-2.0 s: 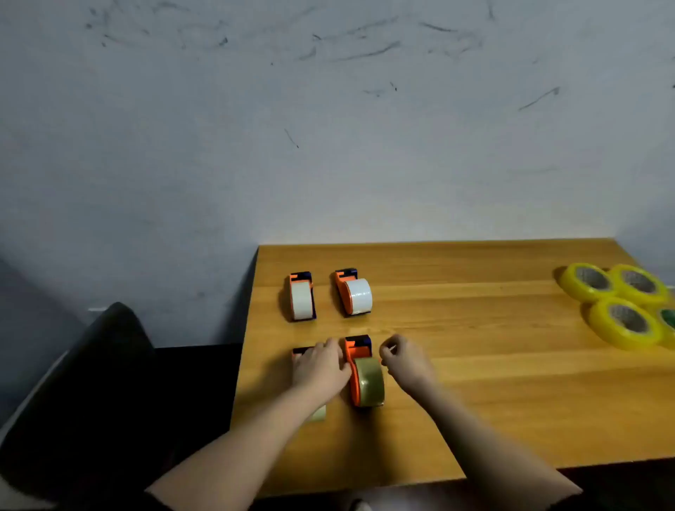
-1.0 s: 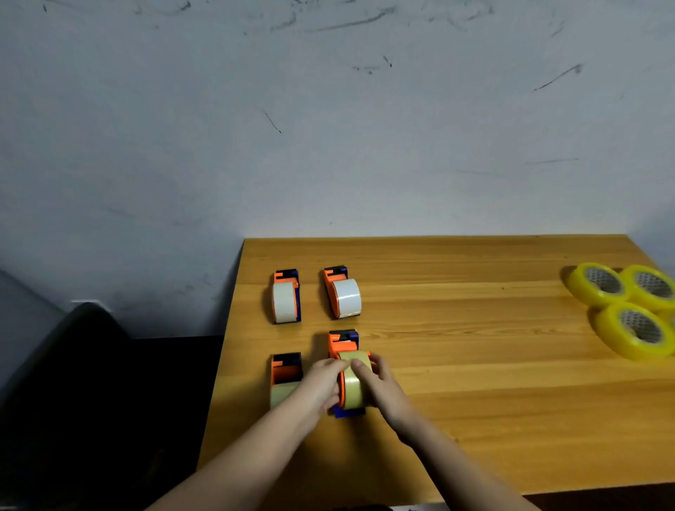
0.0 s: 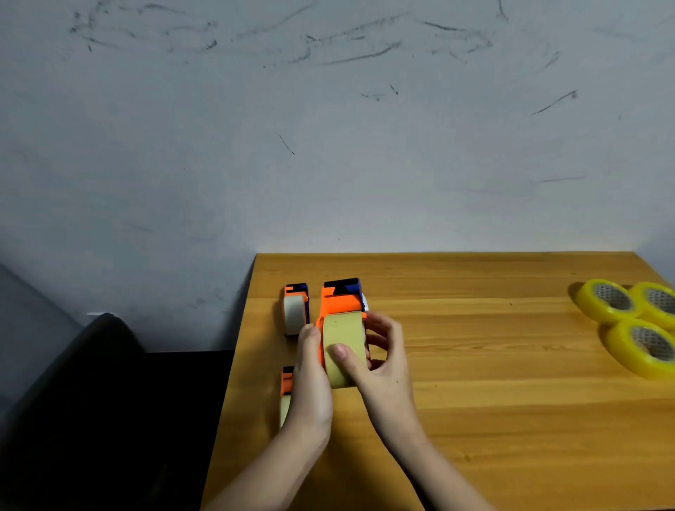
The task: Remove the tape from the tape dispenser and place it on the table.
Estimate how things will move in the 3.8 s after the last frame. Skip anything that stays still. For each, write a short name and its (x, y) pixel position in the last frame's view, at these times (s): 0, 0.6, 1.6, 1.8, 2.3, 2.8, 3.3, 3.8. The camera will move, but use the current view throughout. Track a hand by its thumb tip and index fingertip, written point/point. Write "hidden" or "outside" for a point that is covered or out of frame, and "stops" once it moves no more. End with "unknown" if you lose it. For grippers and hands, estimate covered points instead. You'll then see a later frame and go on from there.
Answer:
orange and blue tape dispenser: (342, 318) (336, 318) (356, 391) (356, 403) (358, 411) (353, 414) (354, 415) (360, 408)
thin pale tape roll: (346, 349) (368, 332) (411, 396) (409, 403) (412, 406) stops
left hand: (316, 322)/(350, 323) (317, 309)/(331, 296) (357, 398)/(348, 390) (355, 400)/(346, 393) (357, 414)/(345, 406) (353, 407)/(347, 404) (340, 427)/(352, 383) (359, 390)/(352, 369)
right hand: (331, 350)/(360, 314) (366, 322)/(365, 312) (395, 402)/(421, 367) (392, 411)/(414, 370) (400, 423)/(411, 378) (392, 413)/(409, 370) (400, 429)/(417, 403) (403, 407)/(414, 382)

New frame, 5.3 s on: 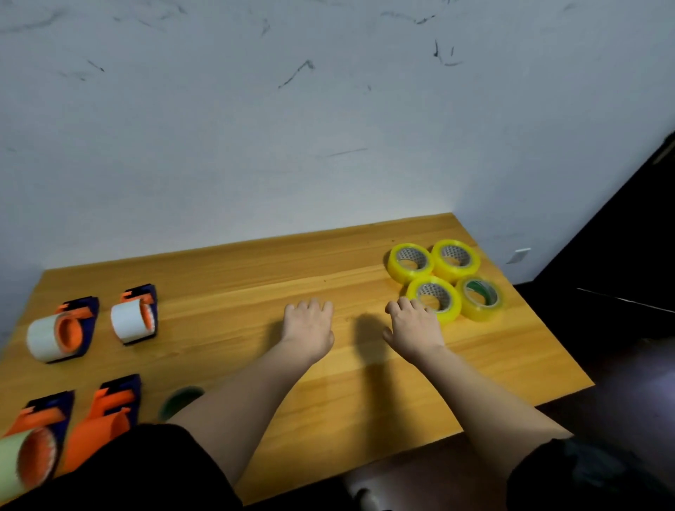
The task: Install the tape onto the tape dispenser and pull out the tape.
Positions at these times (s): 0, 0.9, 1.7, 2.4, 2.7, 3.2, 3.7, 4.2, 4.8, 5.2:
orange and blue tape dispenser: (105, 419) (105, 419) (105, 419) (105, 419) (105, 419) (105, 419) (122, 424) (124, 422) (77, 364) (48, 312)
thick yellow tape roll: (433, 299) (433, 299) (427, 291) (333, 296) (308, 299) (242, 318) (177, 343) (173, 340) (126, 331) (91, 322)
left hand: (329, 322)/(325, 308) (434, 317)/(420, 303) (417, 307)/(403, 300) (284, 317)/(271, 307) (250, 329)/(240, 322) (184, 349)/(177, 336) (83, 405)/(78, 389) (89, 419)/(91, 422) (11, 340)/(34, 341) outside/(1, 290)
right hand: (382, 322)/(388, 306) (452, 318)/(445, 298) (437, 306)/(433, 295) (325, 322)/(328, 300) (296, 324)/(299, 300) (220, 344)/(230, 317) (131, 369)/(156, 338) (127, 364)/(156, 337) (86, 321)/(96, 330) (53, 300)/(51, 306)

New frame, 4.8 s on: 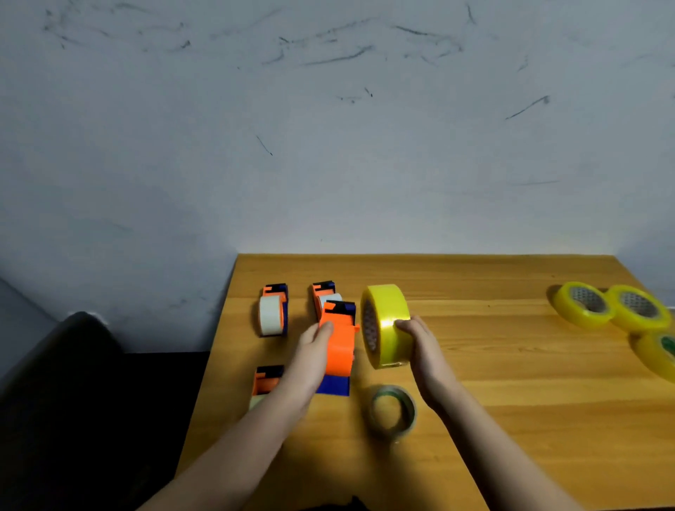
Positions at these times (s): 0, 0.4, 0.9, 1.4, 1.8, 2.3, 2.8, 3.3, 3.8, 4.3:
orange and blue tape dispenser: (337, 346) (336, 297) (340, 292) (328, 289) (332, 282) (337, 253) (327, 253) (354, 258) (361, 268) (375, 286)
thick yellow tape roll: (386, 326) (379, 312) (385, 305) (361, 309) (361, 310) (343, 308) (337, 308) (346, 315) (340, 311) (347, 310)
left hand: (330, 317)/(337, 321) (333, 285)/(330, 275) (342, 286)/(348, 274) (327, 279)/(348, 276) (371, 290)/(363, 278) (342, 291)/(356, 279) (339, 299)/(354, 279) (350, 332)/(359, 286) (339, 298)/(369, 304) (335, 291)/(374, 296)
right hand: (390, 313)/(389, 322) (393, 292)/(385, 296) (415, 283)/(399, 274) (366, 287)/(356, 294) (385, 297)/(372, 258) (348, 300)/(360, 269) (364, 291)/(337, 300) (361, 291)/(340, 308) (345, 336)/(371, 265) (344, 365)/(381, 254)

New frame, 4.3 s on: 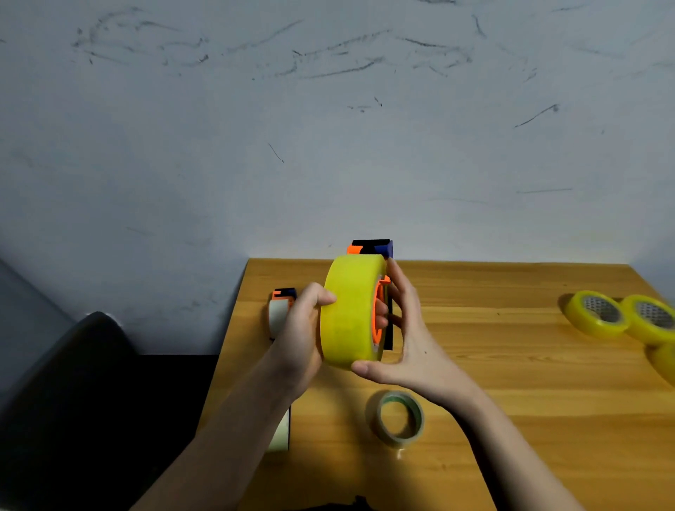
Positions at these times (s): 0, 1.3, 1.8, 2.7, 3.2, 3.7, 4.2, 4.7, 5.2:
orange and blue tape dispenser: (382, 290) (390, 277) (393, 268) (390, 256) (388, 256) (394, 249) (370, 263) stops
thick yellow tape roll: (353, 311) (366, 308) (366, 303) (367, 303) (367, 308) (371, 298) (379, 302) stops
left hand: (342, 293)/(380, 297) (363, 298)/(367, 295) (367, 286)/(370, 282) (360, 286)/(366, 273) (368, 264)/(369, 292) (374, 276)/(367, 295) (369, 283)/(369, 295) (368, 288)/(355, 302) (372, 290)/(355, 301)
right hand: (349, 365)/(387, 257) (369, 322)/(399, 244) (368, 315)/(404, 243) (368, 315)/(400, 248) (359, 325)/(402, 249) (371, 310)/(389, 252) (380, 278)/(383, 247) (400, 267)/(387, 251) (401, 265)/(390, 253)

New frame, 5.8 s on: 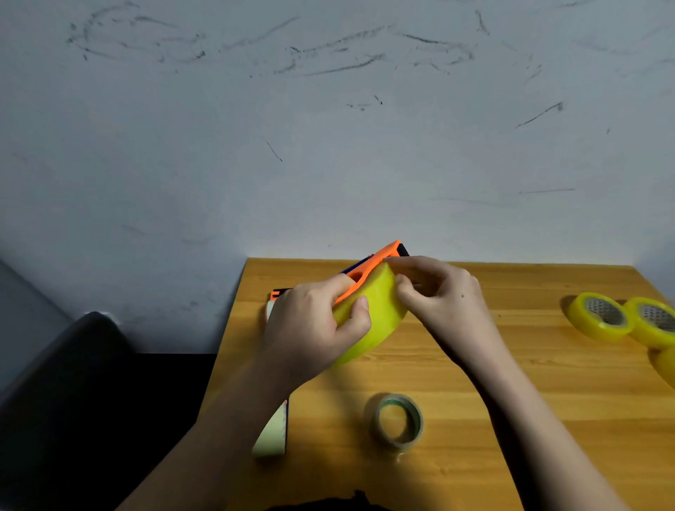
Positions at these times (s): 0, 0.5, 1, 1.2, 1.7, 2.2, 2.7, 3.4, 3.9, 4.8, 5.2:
orange and blue tape dispenser: (363, 274) (350, 266) (336, 262) (336, 265) (345, 274) (340, 275) (370, 282) (380, 363) (391, 340) (391, 296) (396, 296)
thick yellow tape roll: (372, 311) (365, 303) (357, 296) (356, 299) (364, 311) (362, 309) (370, 327) (363, 346) stops
left hand: (364, 295)/(346, 306) (359, 288)/(351, 300) (365, 290)/(341, 310) (365, 292)/(343, 310) (363, 297)/(347, 315) (371, 299)/(350, 318) (367, 295)/(351, 321) (359, 300)/(359, 333) (364, 299)/(359, 332) (378, 297)/(367, 331) (385, 311)/(366, 330)
right hand: (392, 280)/(379, 265) (370, 282)/(378, 271) (371, 275)/(377, 277) (381, 278)/(381, 278) (382, 280)/(378, 275) (386, 283)/(386, 285) (406, 263)/(412, 264) (417, 291)/(399, 302) (390, 299)/(404, 277) (397, 291)/(399, 297) (414, 275)/(421, 286)

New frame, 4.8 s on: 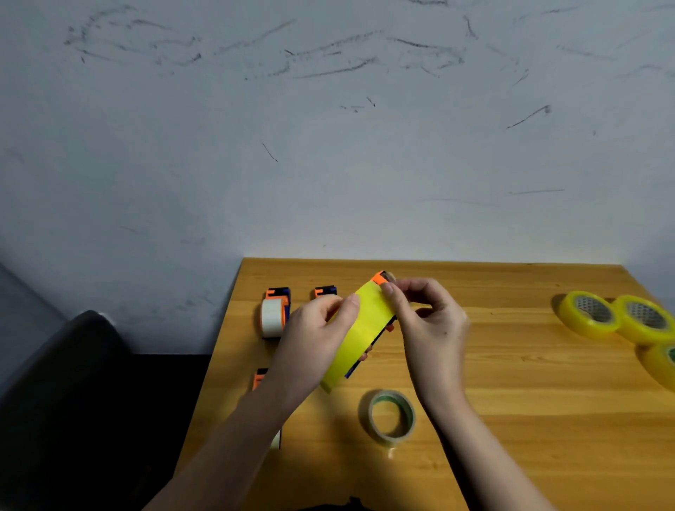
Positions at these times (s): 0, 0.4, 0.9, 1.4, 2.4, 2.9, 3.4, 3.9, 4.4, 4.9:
orange and blue tape dispenser: (380, 290) (385, 290) (389, 292) (397, 296) (394, 329) (395, 298) (383, 282) (384, 279) (382, 276) (387, 281)
thick yellow tape roll: (358, 333) (356, 335) (356, 335) (356, 331) (358, 355) (355, 343) (353, 335) (358, 333) (363, 334) (365, 340)
left hand: (367, 290)/(357, 324) (373, 303)/(357, 323) (364, 310)/(361, 325) (366, 312)/(357, 323) (377, 319)/(370, 326) (380, 325)/(360, 332) (374, 320)/(352, 324) (366, 313)/(356, 327) (376, 321)/(360, 325) (379, 331)/(352, 332)
right hand: (386, 285)/(388, 291) (403, 269)/(409, 280) (414, 262)/(422, 273) (440, 252)/(444, 261) (414, 253)/(422, 262) (445, 241)/(445, 247) (452, 243)/(449, 249) (455, 250)/(455, 259) (463, 247)/(463, 259) (456, 239)/(456, 249)

